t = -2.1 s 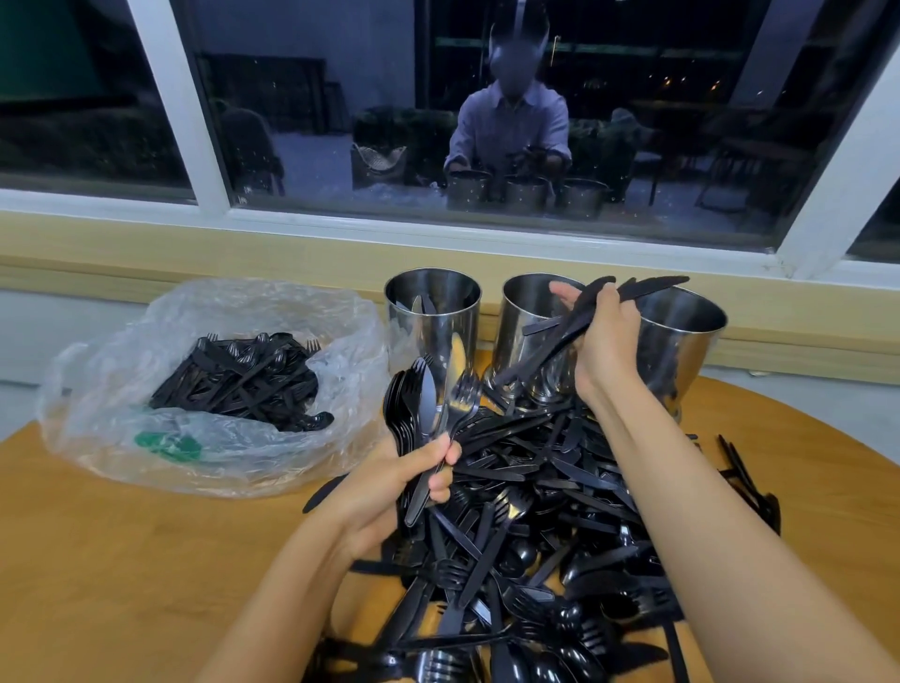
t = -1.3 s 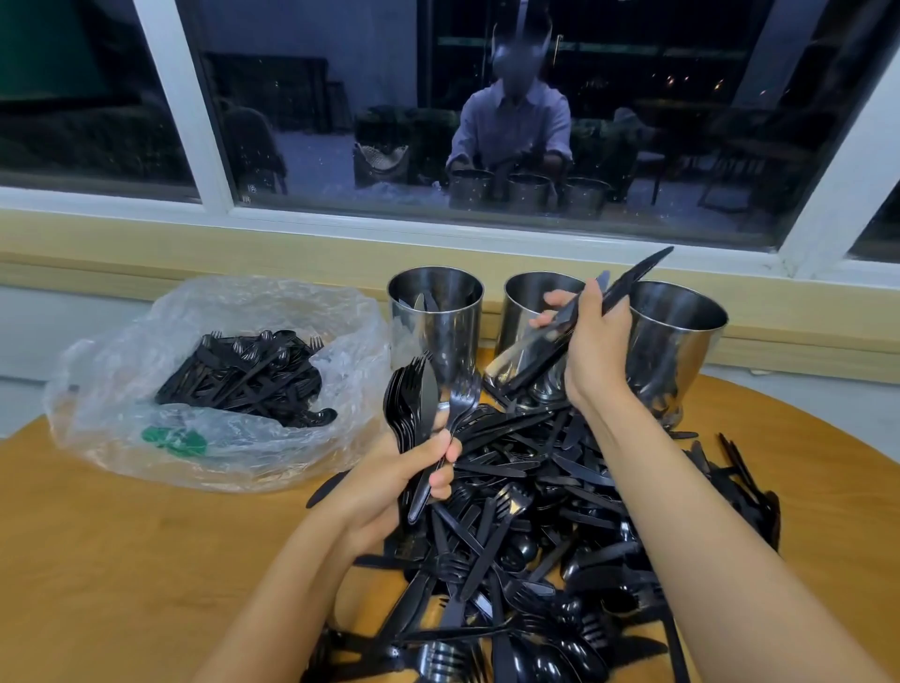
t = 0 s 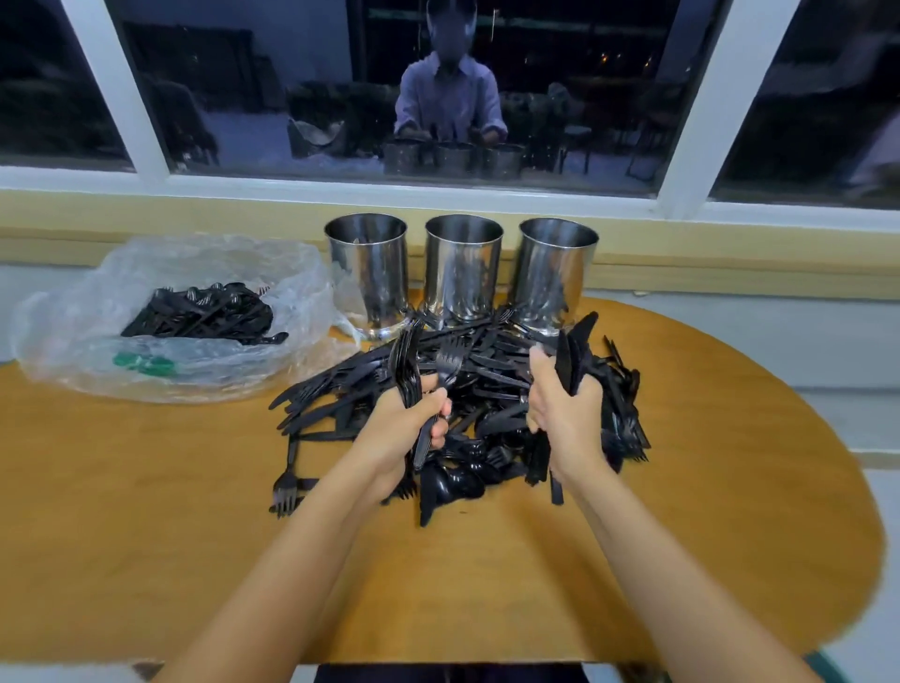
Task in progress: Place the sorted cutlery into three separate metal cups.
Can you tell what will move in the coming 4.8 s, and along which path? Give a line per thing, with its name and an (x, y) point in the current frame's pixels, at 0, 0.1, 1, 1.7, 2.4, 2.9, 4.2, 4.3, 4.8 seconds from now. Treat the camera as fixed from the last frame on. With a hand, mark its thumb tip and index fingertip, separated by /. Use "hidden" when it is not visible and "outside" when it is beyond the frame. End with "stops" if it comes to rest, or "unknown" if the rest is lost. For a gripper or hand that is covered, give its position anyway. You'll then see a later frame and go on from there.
bunch of black plastic knives: (565, 387) (566, 407) (386, 166) (363, 219) hidden hidden hidden hidden hidden
bunch of black plastic forks: (413, 387) (426, 398) (323, 297) (306, 298) (309, 334) (326, 337) (471, 243) (503, 198) (442, 228)
bunch of black plastic spoons: hidden hidden hidden hidden hidden hidden (383, 305) (383, 303) (400, 294)
left hand: (445, 392)/(451, 382) (461, 401)/(466, 399) (349, 283)/(351, 293) (332, 284)/(338, 287) (337, 317)/(358, 319) (351, 328)/(367, 343) (410, 287)/(428, 289) (408, 289)/(427, 296) (426, 286)/(443, 295)
right hand: (533, 349)/(553, 401) (529, 378)/(547, 431) (368, 134)/(384, 176) (335, 213)/(365, 223) (344, 263)/(329, 277) (334, 259)/(345, 277) (480, 196)/(470, 198) (509, 156)/(503, 155) (443, 207)/(449, 190)

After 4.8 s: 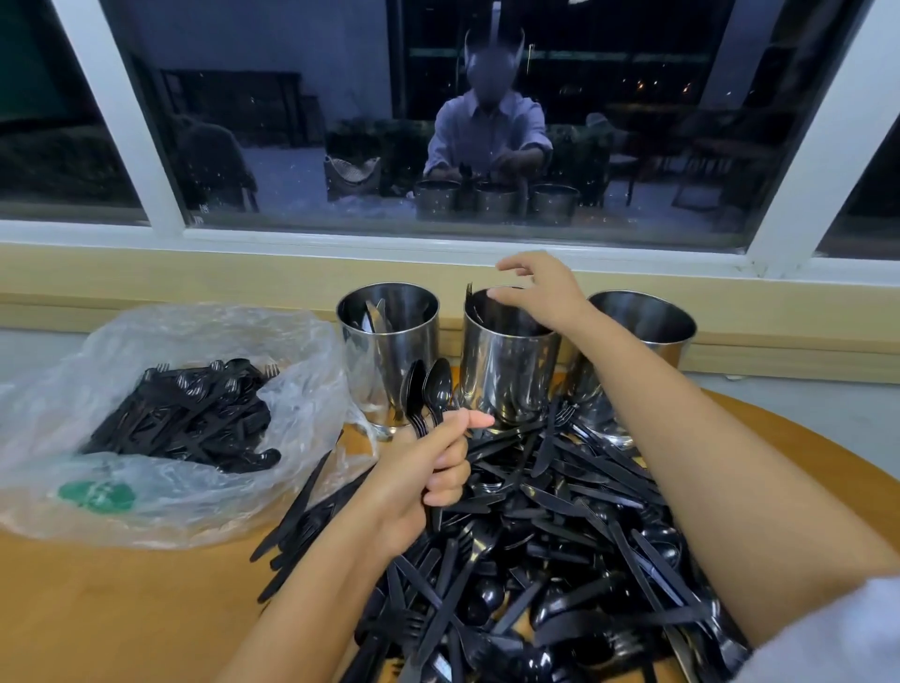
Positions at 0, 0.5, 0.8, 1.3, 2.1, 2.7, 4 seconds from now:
bunch of black plastic forks: (485, 307) (509, 306) stops
bunch of black plastic spoons: (429, 415) (498, 408) (600, 345) (625, 314) (608, 312) stops
bunch of black knives and forks: hidden hidden hidden hidden hidden (466, 416) (414, 461)
left hand: (465, 412)/(488, 421) (498, 446)/(507, 454) (542, 449)/(553, 431) (550, 438)/(564, 439) (575, 392)/(587, 392) (468, 414)/(494, 414) (428, 465)/(450, 472)
right hand: (489, 290)/(496, 265) (502, 387)/(492, 382) (644, 279)/(632, 291) (625, 307)/(642, 286) (620, 465)/(610, 458) (562, 457)/(555, 443) (544, 493)/(552, 487)

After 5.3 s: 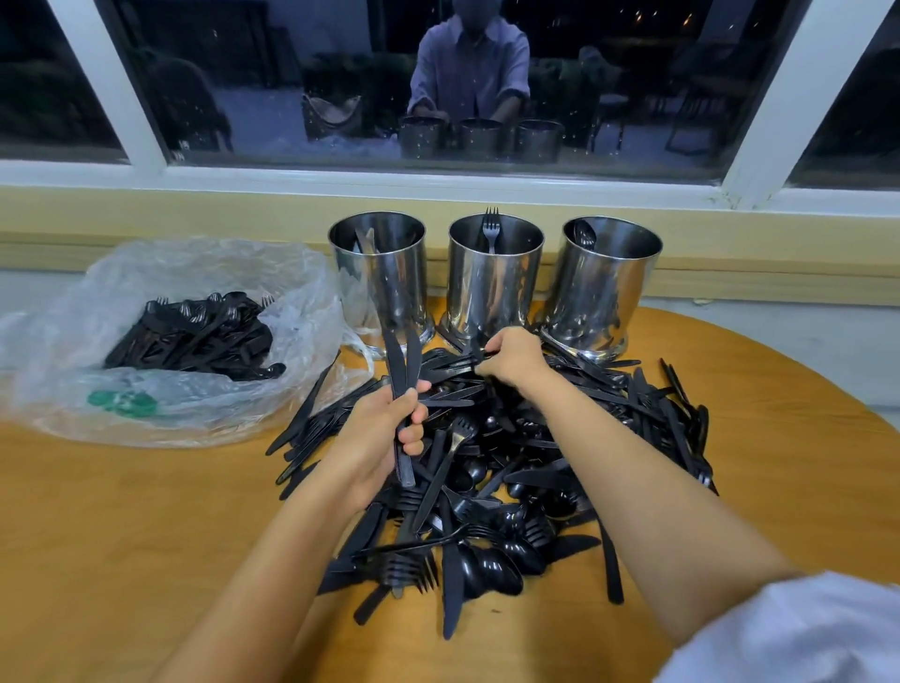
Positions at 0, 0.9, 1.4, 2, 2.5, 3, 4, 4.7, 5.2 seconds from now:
bunch of black knives and forks: (402, 387) (394, 394) (370, 390) (410, 368) (357, 379) (361, 375) (361, 375) (470, 459) (564, 599)
black plastic knife: hidden hidden hidden hidden (416, 382) (460, 292) hidden hidden hidden
left hand: (414, 390)/(433, 387) (401, 377)/(414, 370) (392, 380)/(402, 373) (420, 370)/(438, 367) (364, 369)/(383, 374) (375, 362)/(397, 367) (370, 368)/(390, 373) (486, 456)/(512, 463) (567, 623)/(580, 640)
right hand: (478, 366)/(488, 350) (480, 359)/(463, 355) (456, 377)/(456, 373) (437, 348)/(441, 342) (433, 387)/(428, 368) (457, 293)/(456, 292) (486, 341)/(475, 343) (529, 475)/(530, 482) (544, 585)/(543, 563)

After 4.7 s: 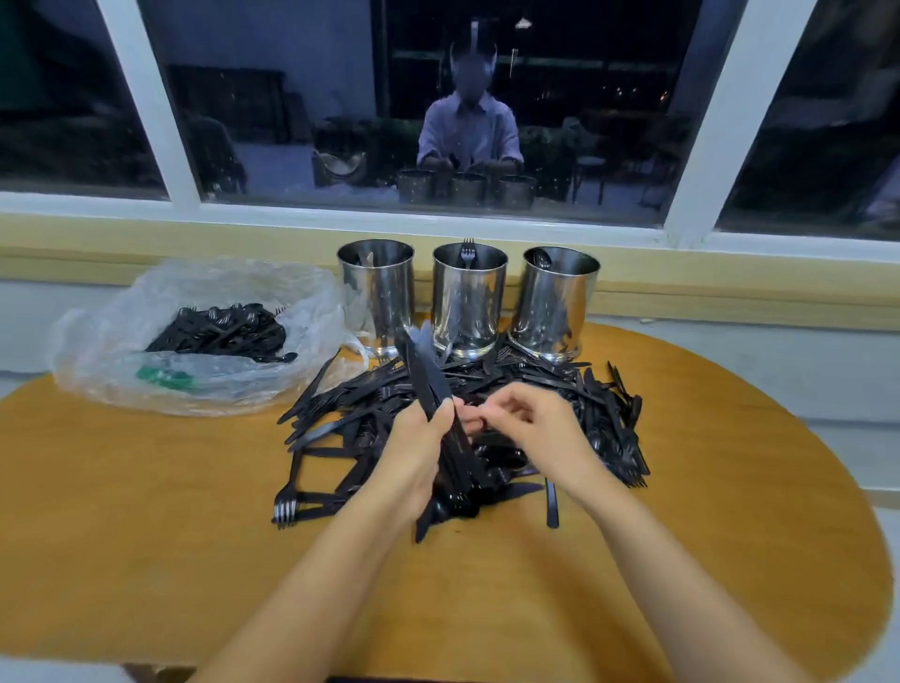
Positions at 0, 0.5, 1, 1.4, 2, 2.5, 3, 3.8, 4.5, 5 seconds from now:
bunch of black knives and forks: (437, 401) (501, 494) (430, 374) (378, 379) (376, 389) (383, 392) (377, 387) (375, 390) (378, 394) (384, 395)
black plastic fork: hidden hidden hidden hidden hidden (450, 380) (366, 407) (365, 406) (371, 411) hidden
black plastic fork: hidden hidden hidden hidden hidden hidden hidden hidden (473, 371) (445, 388)
left hand: (449, 399)/(468, 404) (505, 518)/(515, 532) (438, 387)/(445, 390) (386, 373)/(401, 372) (377, 378)/(391, 383) (387, 368)/(404, 382) (384, 375)/(399, 375) (382, 379)/(397, 379) (388, 377)/(405, 382) (407, 376)/(411, 390)
right hand: (479, 410)/(480, 416) (483, 474)/(486, 466) (456, 350)/(458, 341) (429, 410)/(411, 398) (415, 424)/(431, 430) (459, 397)/(454, 391) (435, 401)/(430, 393) (456, 374)/(450, 368) (486, 376)/(490, 343) (458, 385)/(462, 356)

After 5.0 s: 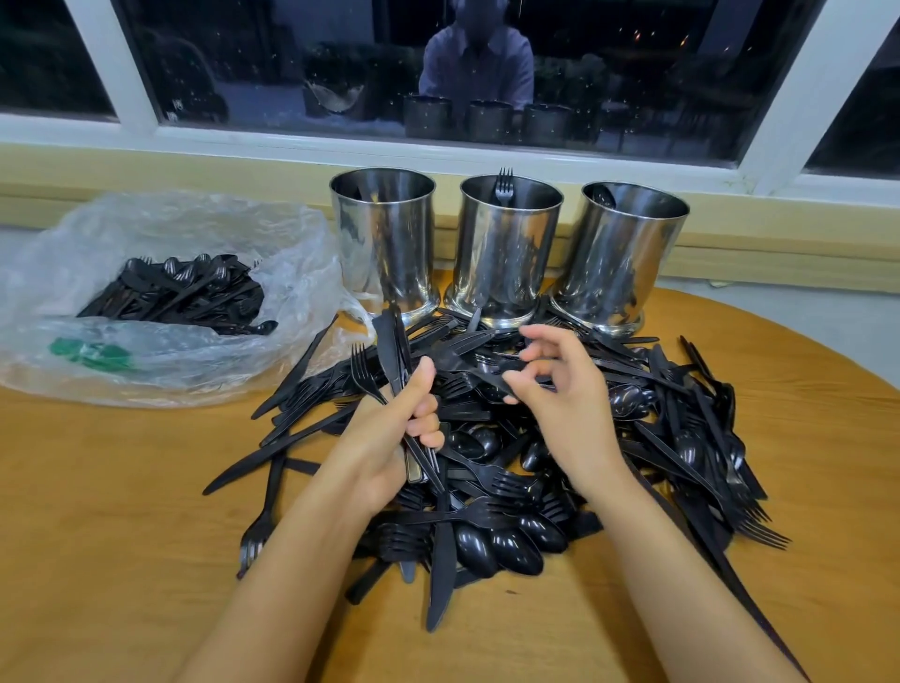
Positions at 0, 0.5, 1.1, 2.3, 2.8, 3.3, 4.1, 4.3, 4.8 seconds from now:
bunch of black knives and forks: (402, 387) (381, 375) (376, 379) (527, 407) (481, 412) (464, 408) (377, 361) (383, 367) (402, 374)
black plastic fork: (489, 377) (430, 396) (394, 400) hidden hidden hidden hidden hidden hidden
black plastic fork: hidden hidden hidden hidden hidden hidden (490, 315) (483, 312) (418, 365)
left hand: (436, 360)/(439, 380) (403, 347)/(414, 358) (404, 343)/(421, 373) (508, 425)/(535, 440) (490, 415)/(513, 428) (493, 412)/(494, 416) (394, 356)/(411, 360) (403, 359)/(419, 356) (405, 342)/(446, 368)
right hand: (507, 373)/(515, 331) (491, 388)/(479, 387) (427, 424)/(425, 419) (524, 337)/(549, 385) (507, 332)/(517, 320) (442, 353)/(449, 357) (469, 346)/(461, 339) (505, 317)/(505, 312) (433, 410)/(436, 410)

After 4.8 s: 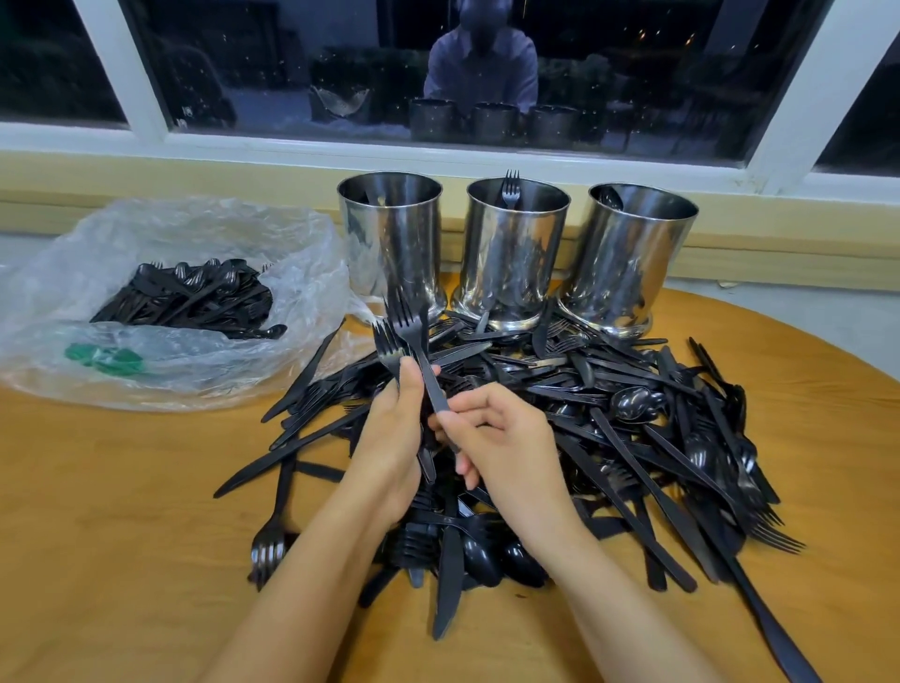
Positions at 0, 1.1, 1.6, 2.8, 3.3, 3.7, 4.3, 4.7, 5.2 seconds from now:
bunch of black knives and forks: (411, 377) (403, 370) (422, 375) (400, 369) (398, 371) (424, 380) (438, 381) (464, 400) (439, 381)
black plastic knife: hidden (537, 340) (506, 370) hidden hidden hidden hidden hidden hidden
black plastic spoon: hidden hidden hidden (508, 397) (498, 331) (484, 385) (546, 397) (511, 438) (531, 395)
left hand: (413, 346)/(454, 372) (416, 363)/(433, 358) (438, 370)/(456, 375) (417, 359)/(434, 371) (416, 361)/(431, 374) (450, 369)/(474, 394) (470, 408)/(455, 395) (500, 438)/(490, 436) (457, 367)/(478, 398)
right hand: (442, 413)/(444, 414) (510, 364)/(525, 361) (552, 306)/(546, 289) (514, 405)/(508, 393) (553, 353)/(547, 362) (519, 384)/(528, 393) (546, 357)/(570, 318) (506, 383)/(515, 379) (555, 349)/(556, 337)

